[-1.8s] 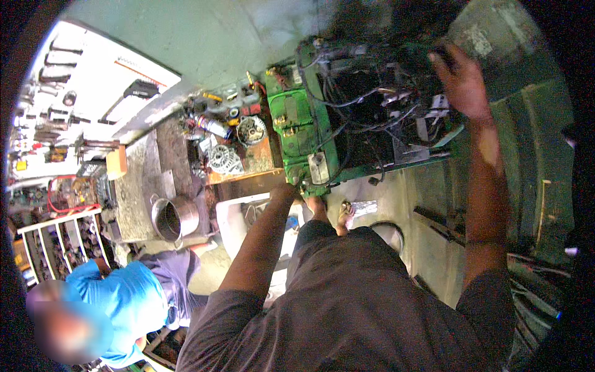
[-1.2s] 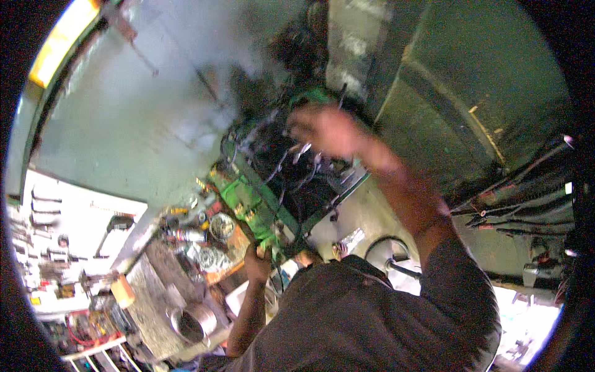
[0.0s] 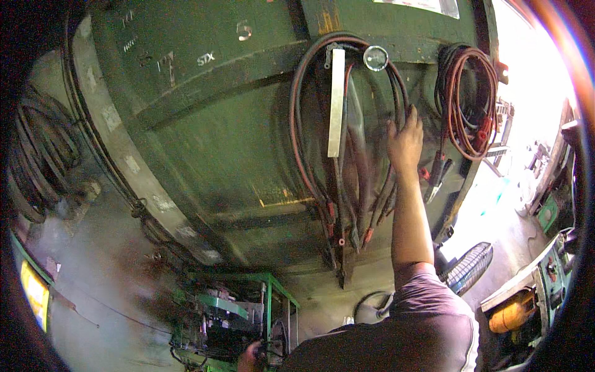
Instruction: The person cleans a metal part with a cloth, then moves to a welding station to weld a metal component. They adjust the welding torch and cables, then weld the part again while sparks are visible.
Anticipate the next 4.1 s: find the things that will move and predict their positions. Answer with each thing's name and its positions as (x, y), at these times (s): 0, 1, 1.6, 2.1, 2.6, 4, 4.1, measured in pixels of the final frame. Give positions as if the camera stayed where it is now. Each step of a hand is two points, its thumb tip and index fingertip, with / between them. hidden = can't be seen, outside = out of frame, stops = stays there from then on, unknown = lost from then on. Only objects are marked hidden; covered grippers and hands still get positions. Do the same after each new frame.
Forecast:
long red-grey jumper cable: (337, 36) (349, 23) (261, 204) (296, 276) (275, 327) outside outside
left hand: (264, 347)/(265, 347) (284, 161)/(270, 158) (187, 300)/(200, 302) outside/(137, 365) unknown
right hand: (394, 121)/(412, 107) (423, 83)/(431, 85) (371, 235)/(378, 233) (398, 206)/(404, 196) (395, 255)/(404, 251) (345, 269)/(345, 274) (343, 274)/(343, 280)

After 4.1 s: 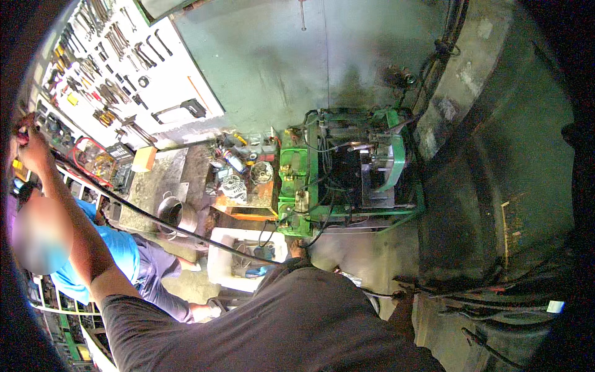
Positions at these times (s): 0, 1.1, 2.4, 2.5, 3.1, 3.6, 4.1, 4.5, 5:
long red-grey jumper cable: (209, 242) (182, 256) (255, 201) (255, 200) (224, 158) (213, 179) (216, 197) (218, 204) (213, 192)
right hand: (412, 282)/(405, 283) (387, 262)/(393, 260) (299, 213)/(306, 198) (299, 210)/(305, 197) (281, 198)/(292, 187) (279, 246)/(284, 225) (371, 173)/(375, 143) (395, 142)/(415, 117) (398, 147)/(416, 120)

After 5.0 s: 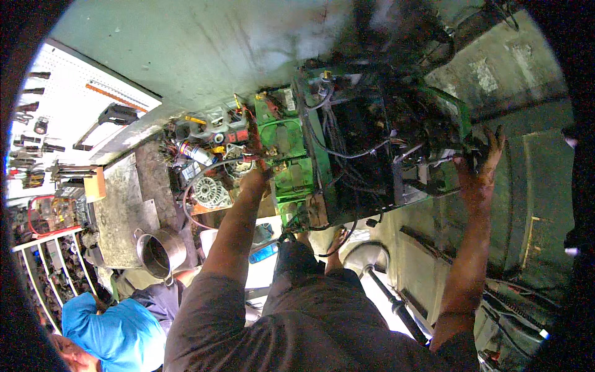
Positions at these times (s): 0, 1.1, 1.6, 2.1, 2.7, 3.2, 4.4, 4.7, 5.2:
black battery lead with clamp: (299, 214) (299, 214) (299, 214) (299, 214) (308, 197) (315, 192) outside (312, 291) (315, 191)
thin blue test wire: hidden hidden hidden hidden (388, 210) (390, 195) hidden hidden (385, 193)
left hand: (272, 171)/(261, 177) (252, 206)/(239, 189) (261, 262)/(248, 252) (274, 233)/(264, 220) (306, 213)/(304, 211) (316, 212)/(307, 203) unknown
right hand: (458, 154)/(489, 127) (387, 234)/(385, 221) (323, 263)/(316, 256) (337, 257)/(338, 253) (401, 171)/(395, 172) (423, 160)/(417, 163) (423, 154)/(411, 147) (417, 167)/(406, 161) (417, 156)/(413, 151)

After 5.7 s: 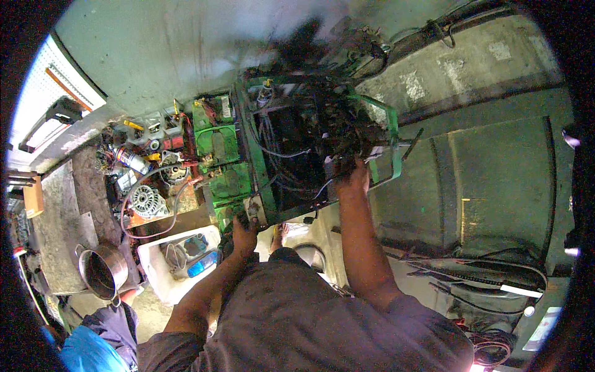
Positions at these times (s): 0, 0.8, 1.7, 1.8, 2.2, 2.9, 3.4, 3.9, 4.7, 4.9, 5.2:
black battery lead with clamp: (249, 199) (247, 193) (244, 184) stops
thin blue test wire: (323, 189) (313, 184) stops
left hand: (255, 219)/(241, 213) (248, 215)/(241, 210) (241, 212)/(237, 211) (241, 212)/(236, 210) (246, 213)/(240, 202) (245, 217)/(239, 209) (246, 220)/(238, 210) (246, 212)/(238, 201) (246, 215)/(238, 208) stops
right hand: (355, 152)/(350, 149) (342, 151)/(341, 149) (334, 147)/(332, 145) (337, 148)/(335, 147) (338, 147)/(337, 147) (339, 146)/(339, 154) (334, 147)/(333, 152) (336, 147)/(336, 148) (337, 144)/(329, 143) (335, 144)/(330, 144) (338, 146)/(337, 147)

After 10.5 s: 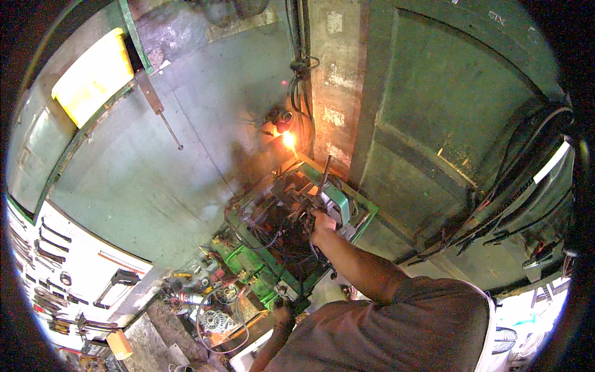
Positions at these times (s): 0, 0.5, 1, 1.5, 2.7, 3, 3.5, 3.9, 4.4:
black battery lead with clamp: (282, 273) (281, 274) (281, 274) (281, 273) (282, 273) (280, 278) (284, 303) stops
dark cable with metal clamp: (287, 223) (287, 223) (287, 223) (287, 223) (287, 223) (287, 223) (287, 223) (295, 216) (204, 190)
left hand: (287, 298)/(287, 298) (285, 298)/(286, 298) (286, 298)/(282, 294) (286, 297)/(281, 294) (286, 297)/(283, 293) (285, 299)/(285, 290) (291, 240)/(274, 226) (296, 225)/(288, 224) (220, 186)/(215, 194)
right hand: (311, 208)/(313, 212) (312, 211)/(312, 212) (312, 211)/(312, 212) (311, 209)/(313, 212) (312, 210)/(313, 211) (309, 223)/(309, 224) (329, 284)/(332, 278) (315, 287)/(319, 280) (326, 293)/(332, 291)

